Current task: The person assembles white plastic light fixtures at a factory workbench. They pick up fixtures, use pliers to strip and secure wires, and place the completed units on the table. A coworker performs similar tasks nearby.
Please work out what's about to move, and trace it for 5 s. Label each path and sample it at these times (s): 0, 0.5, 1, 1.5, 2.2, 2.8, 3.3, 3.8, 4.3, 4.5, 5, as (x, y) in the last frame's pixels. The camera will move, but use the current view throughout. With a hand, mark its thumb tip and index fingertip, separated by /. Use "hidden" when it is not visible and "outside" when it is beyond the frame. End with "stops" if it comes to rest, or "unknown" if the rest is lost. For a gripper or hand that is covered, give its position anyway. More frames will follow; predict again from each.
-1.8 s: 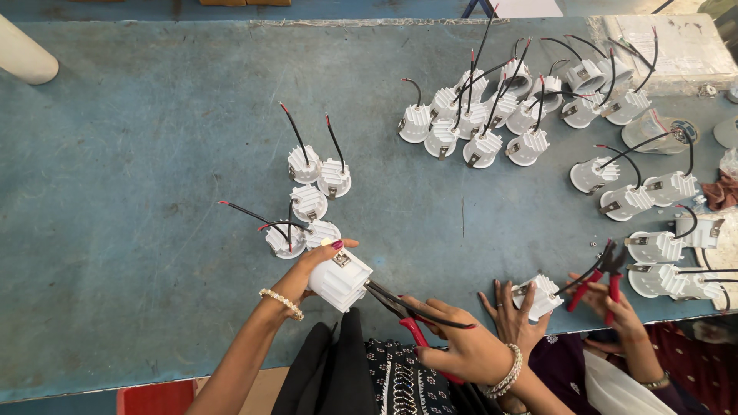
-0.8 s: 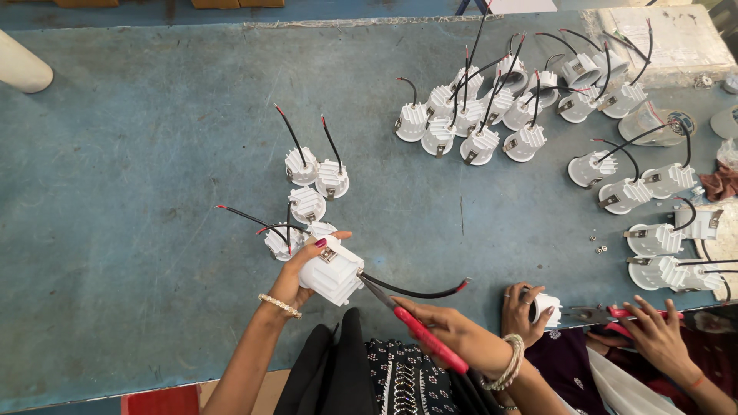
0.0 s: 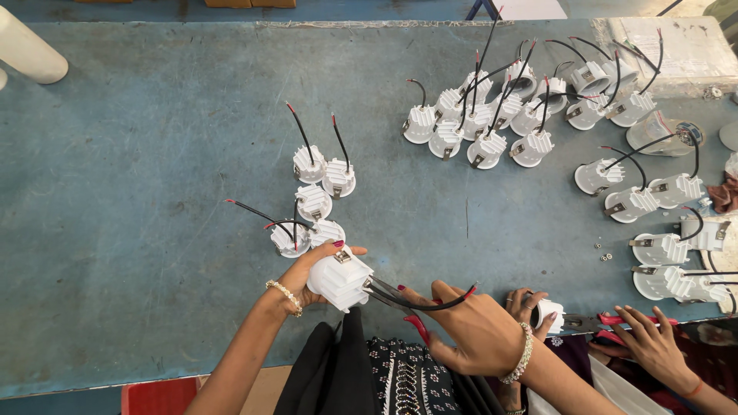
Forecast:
right hand: (432, 338)/(406, 285) (434, 351)/(404, 280) (431, 352)/(404, 276) (423, 347)/(413, 296) (442, 347)/(404, 282) (419, 362)/(403, 281) (424, 352)/(400, 278) (428, 351)/(403, 276) (427, 349)/(405, 268) stops

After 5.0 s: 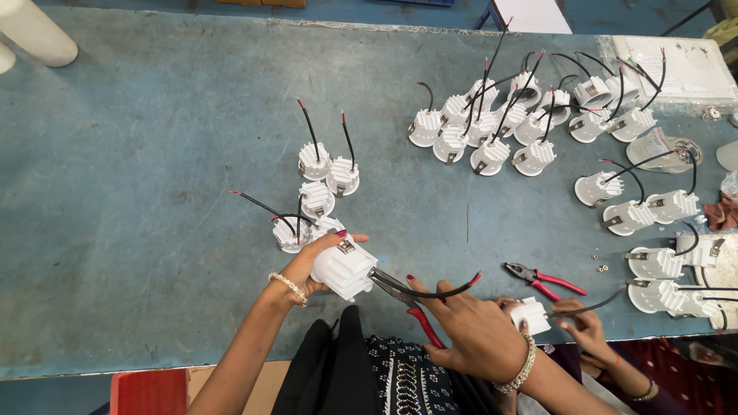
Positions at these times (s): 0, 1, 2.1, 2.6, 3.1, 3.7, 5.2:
white light fixture with black cable: (344, 269) (347, 268) (341, 270) (339, 269) (340, 270) (341, 270) (403, 282)
red-handled long-nose pliers: (417, 308) (417, 308) (416, 306) (414, 304) (412, 305) (413, 305) (431, 292)
left hand: (340, 231)/(366, 240) (341, 234)/(363, 237) (329, 238)/(358, 241) (328, 238)/(356, 240) (331, 238)/(356, 240) (331, 238)/(356, 241) (396, 258)/(400, 286)
right hand: (428, 349)/(410, 271) (425, 343)/(404, 307) (426, 355)/(406, 283) (434, 319)/(397, 282) (423, 341)/(404, 289) (425, 336)/(401, 296) (422, 284)/(422, 288)

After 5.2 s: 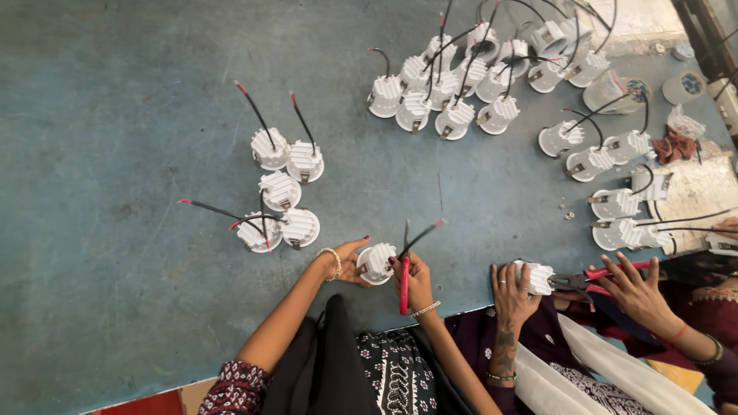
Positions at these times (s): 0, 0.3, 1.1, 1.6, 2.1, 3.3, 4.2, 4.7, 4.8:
red-handled long-nose pliers: (405, 267) (404, 265) (429, 288) (413, 259) (409, 256) (406, 258) (401, 267) stops
left hand: (365, 237)/(373, 263) (362, 266)/(354, 234) (414, 292)/(427, 279) (414, 252)/(418, 237) (406, 245)/(412, 231) (405, 258)/(408, 244) (392, 282)/(385, 247) (390, 286)/(377, 237) (382, 282)/(386, 236)
right hand: (395, 261)/(395, 265) (393, 260)/(392, 259) (423, 295)/(419, 299) (426, 277)/(421, 277) (423, 274)/(420, 274) (404, 266)/(404, 247) (404, 251)/(406, 238) (414, 244)/(417, 235) (412, 244)/(415, 235)

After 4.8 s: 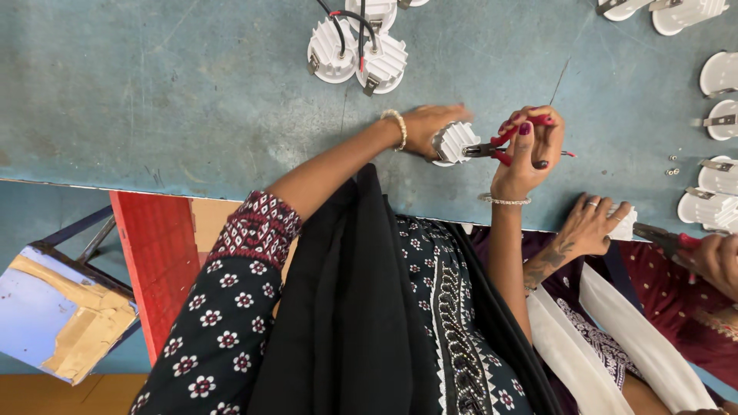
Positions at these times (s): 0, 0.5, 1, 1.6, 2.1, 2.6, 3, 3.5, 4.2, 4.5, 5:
white light fixture with black cable: (454, 142) (453, 152) (453, 139) (453, 139) (453, 139) (459, 144) (451, 147) (447, 143) (438, 132) stops
red-handled long-nose pliers: (500, 146) (513, 153) (518, 141) (507, 139) (506, 144) (503, 149) (494, 149) (505, 148) (497, 137) stops
left hand: (441, 165)/(468, 114) (447, 176)/(453, 133) (511, 138)/(516, 129) (505, 134)/(510, 126) (505, 140)/(510, 129) (449, 167)/(480, 108) (449, 163)/(463, 129) (443, 153)/(467, 122) (494, 127)/(502, 121) (491, 129)/(500, 123) (494, 133)/(503, 127)
right hand: (526, 123)/(532, 114) (560, 126)/(563, 133) (537, 122)/(537, 115) (531, 145)/(538, 96) (528, 144)/(532, 124) (515, 140)/(528, 130) (507, 131)/(516, 124) (550, 123)/(549, 124) (519, 140)/(534, 90) (513, 140)/(521, 103) (514, 138)/(518, 117)

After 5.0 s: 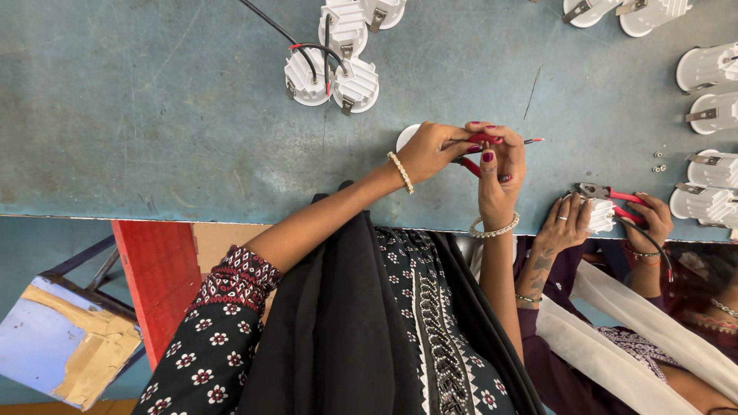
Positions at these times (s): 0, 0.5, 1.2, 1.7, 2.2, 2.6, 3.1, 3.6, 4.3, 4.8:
white light fixture with black cable: (420, 145) (420, 145) (420, 145) (420, 156) (422, 155) (430, 153) (435, 159) (432, 160) (443, 164) (448, 165)
left hand: (472, 145)/(481, 139) (473, 148)/(481, 141) (470, 157)/(480, 142) (437, 167)/(449, 162) (437, 168)/(456, 153) (421, 174)/(448, 140) (440, 183)/(437, 139) (422, 178)/(445, 145) (439, 191)/(443, 140) (441, 187)/(455, 148)
right hand: (486, 150)/(489, 130) (487, 149)/(494, 133) (484, 151)/(494, 140) (477, 156)/(493, 143) (481, 154)/(489, 144) (484, 149)/(488, 141) (498, 135)/(498, 129) (494, 127)/(492, 125) stops

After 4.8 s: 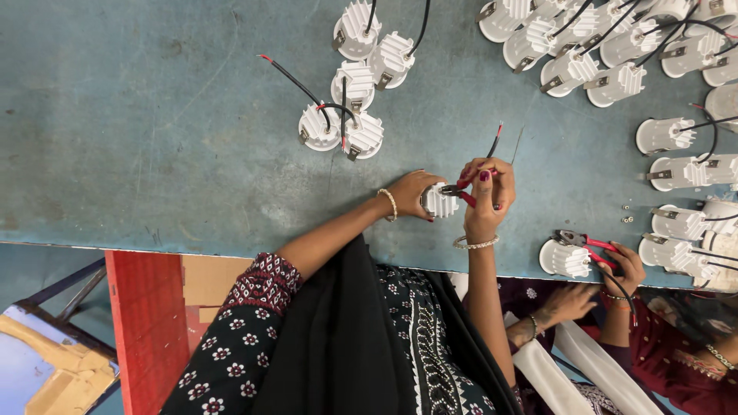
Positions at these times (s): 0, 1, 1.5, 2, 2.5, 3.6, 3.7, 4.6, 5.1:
white light fixture with black cable: (439, 201) (448, 199) (449, 206) (457, 223) (482, 196) (549, 275) (546, 276) (509, 267) (510, 267)
red-handled long-nose pliers: (465, 190) (474, 192) (526, 205) (560, 240) (619, 342) (562, 301) (558, 302) (502, 300) (504, 297)
left hand: (432, 221)/(446, 185) (442, 220)/(454, 183) (445, 230)/(455, 186) (445, 249)/(467, 199) (474, 217)/(483, 171) (521, 283)/(572, 256) (520, 284)/(569, 261) (488, 275)/(532, 258) (486, 280)/(529, 256)
right hand: (485, 173)/(483, 168) (504, 174)/(500, 174) (594, 188)/(588, 179) (656, 243)/(636, 214) (712, 364)/(673, 330) (550, 283)/(548, 275) (548, 285)/(543, 278) (509, 273)/(506, 269) (513, 272)/(508, 269)

